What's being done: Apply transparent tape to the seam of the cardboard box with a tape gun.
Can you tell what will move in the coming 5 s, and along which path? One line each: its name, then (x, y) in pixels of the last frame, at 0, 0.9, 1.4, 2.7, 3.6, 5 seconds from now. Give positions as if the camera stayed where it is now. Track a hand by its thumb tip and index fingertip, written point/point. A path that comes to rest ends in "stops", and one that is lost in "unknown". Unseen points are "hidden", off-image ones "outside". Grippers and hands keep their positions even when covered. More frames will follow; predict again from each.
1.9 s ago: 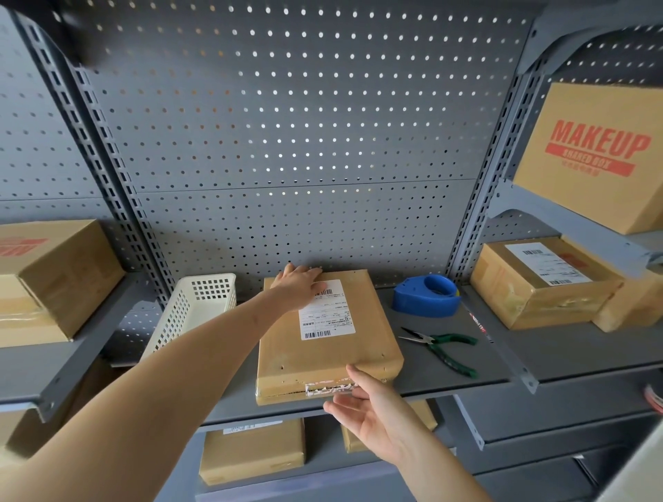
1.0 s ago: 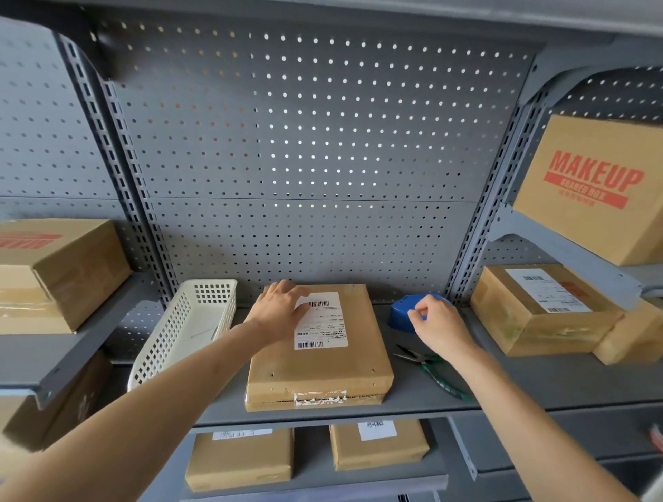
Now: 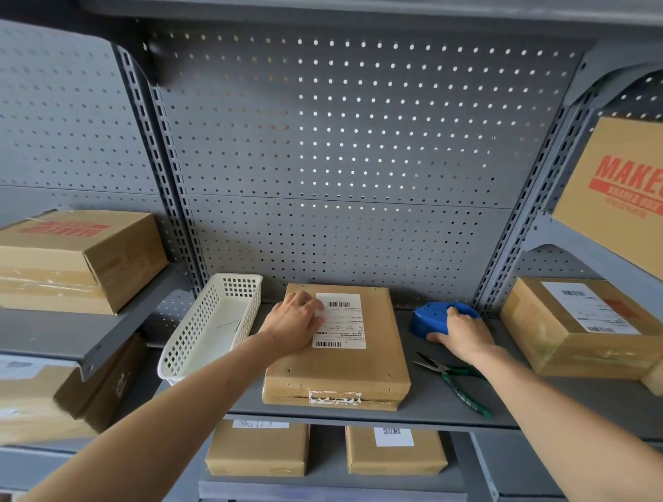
blue tape gun: (440, 319) (415, 268) (404, 264) (426, 325) (398, 426) (401, 483)
left hand: (322, 315)/(321, 306) (365, 278)/(366, 272) (370, 275)/(374, 269) (410, 283)/(410, 285) (410, 354)/(404, 355) (401, 351)/(395, 354)
right hand: (427, 333)/(453, 312) (399, 302)/(425, 273) (392, 300)/(417, 268) (419, 344)/(462, 326) (399, 421)/(432, 433) (398, 448)/(412, 486)

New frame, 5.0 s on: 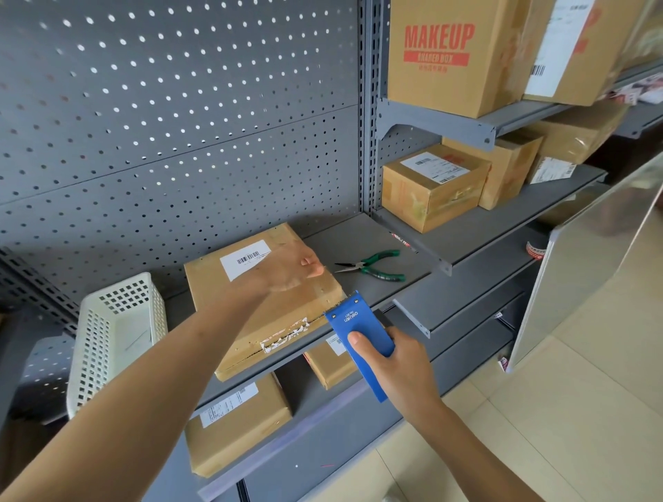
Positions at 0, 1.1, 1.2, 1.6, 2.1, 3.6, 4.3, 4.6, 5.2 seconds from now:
blue tape gun: (366, 342) (362, 350) (362, 350) (361, 351) (356, 350) (351, 345) (353, 343) (359, 342) (370, 326)
left hand: (322, 265)/(318, 271) (321, 274)/(319, 280) (321, 275)/(318, 281) (320, 278)/(316, 281) (321, 278)/(319, 275) (329, 275)/(329, 261) (331, 277)/(334, 268) (330, 276)/(335, 268) (316, 273)/(331, 265)
right hand: (353, 335)/(374, 355) (354, 337)/(367, 356) (354, 338)/(366, 356) (350, 338)/(367, 359) (347, 336)/(364, 359) (333, 323)/(362, 348) (334, 316)/(369, 341) (339, 319)/(374, 338) (356, 309)/(391, 333)

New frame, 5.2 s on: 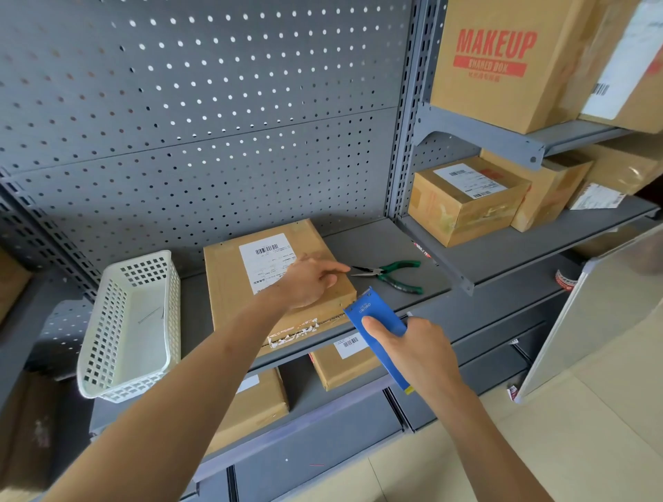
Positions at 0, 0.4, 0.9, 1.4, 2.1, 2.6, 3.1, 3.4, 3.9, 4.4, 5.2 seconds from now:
blue tape gun: (381, 336) (374, 305) (347, 279) (316, 288) (288, 299) (254, 343) (246, 373) (254, 399) (259, 411) stops
left hand: (332, 273)/(348, 268) (337, 262)/(343, 259) (316, 244)/(324, 241) (262, 232)/(284, 252) (257, 253)/(253, 259) (239, 288)/(236, 292) (238, 303)/(238, 302) (230, 299)/(228, 302) (242, 310)/(243, 314) (242, 313)/(241, 317) (237, 316)/(240, 318)
right hand: (369, 317)/(401, 348) (370, 307)/(398, 319) (341, 292)/(374, 286) (315, 300)/(339, 287) (278, 314)/(317, 304) (238, 357)/(287, 356) (229, 373)/(270, 384) (240, 393)/(275, 414) (251, 392)/(265, 421) (250, 392)/(268, 425) (251, 390)/(269, 419)

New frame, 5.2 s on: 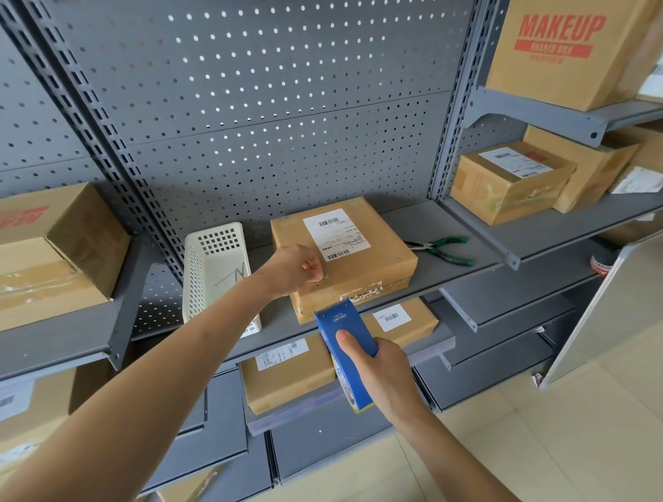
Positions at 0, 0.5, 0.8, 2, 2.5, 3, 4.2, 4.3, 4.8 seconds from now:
blue tape gun: (348, 351) (346, 350) (345, 349) (339, 342) (340, 343) (340, 341) (342, 339) (342, 339) (345, 334)
left hand: (314, 276)/(317, 277) (318, 276)/(317, 259) (319, 276)/(319, 267) stops
right hand: (340, 332)/(353, 359) (337, 331)/(352, 359) (335, 328)/(352, 355) (328, 321)/(349, 348) (326, 318)/(355, 348) (325, 314)/(358, 348) (326, 314)/(361, 344) (326, 314)/(361, 343) (328, 318)/(365, 335)

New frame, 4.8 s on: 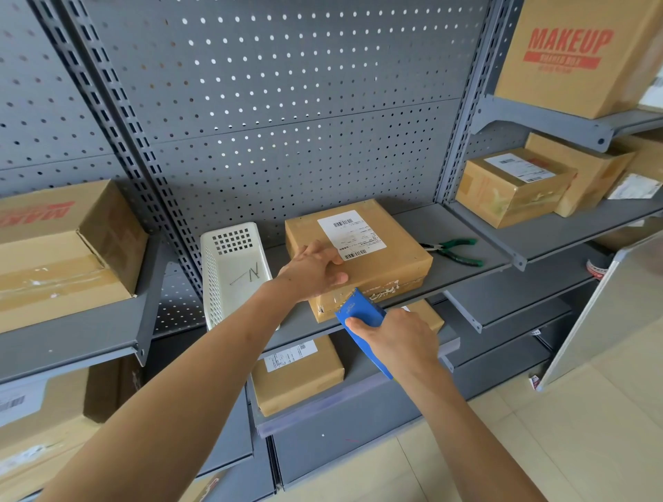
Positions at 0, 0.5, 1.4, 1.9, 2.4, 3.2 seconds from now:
blue tape gun: (367, 330) (378, 344) (432, 260) (438, 211) (431, 209) (426, 217)
left hand: (345, 276)/(339, 261) (342, 271)/(340, 261) (344, 301)/(339, 257) (346, 269)/(336, 264) (345, 259)/(340, 263) (345, 257)/(337, 255)
right hand: (350, 314)/(385, 332) (364, 329)/(398, 349) (422, 251)/(454, 270) (433, 212)/(460, 216) (430, 214)/(447, 207) (423, 230)/(433, 216)

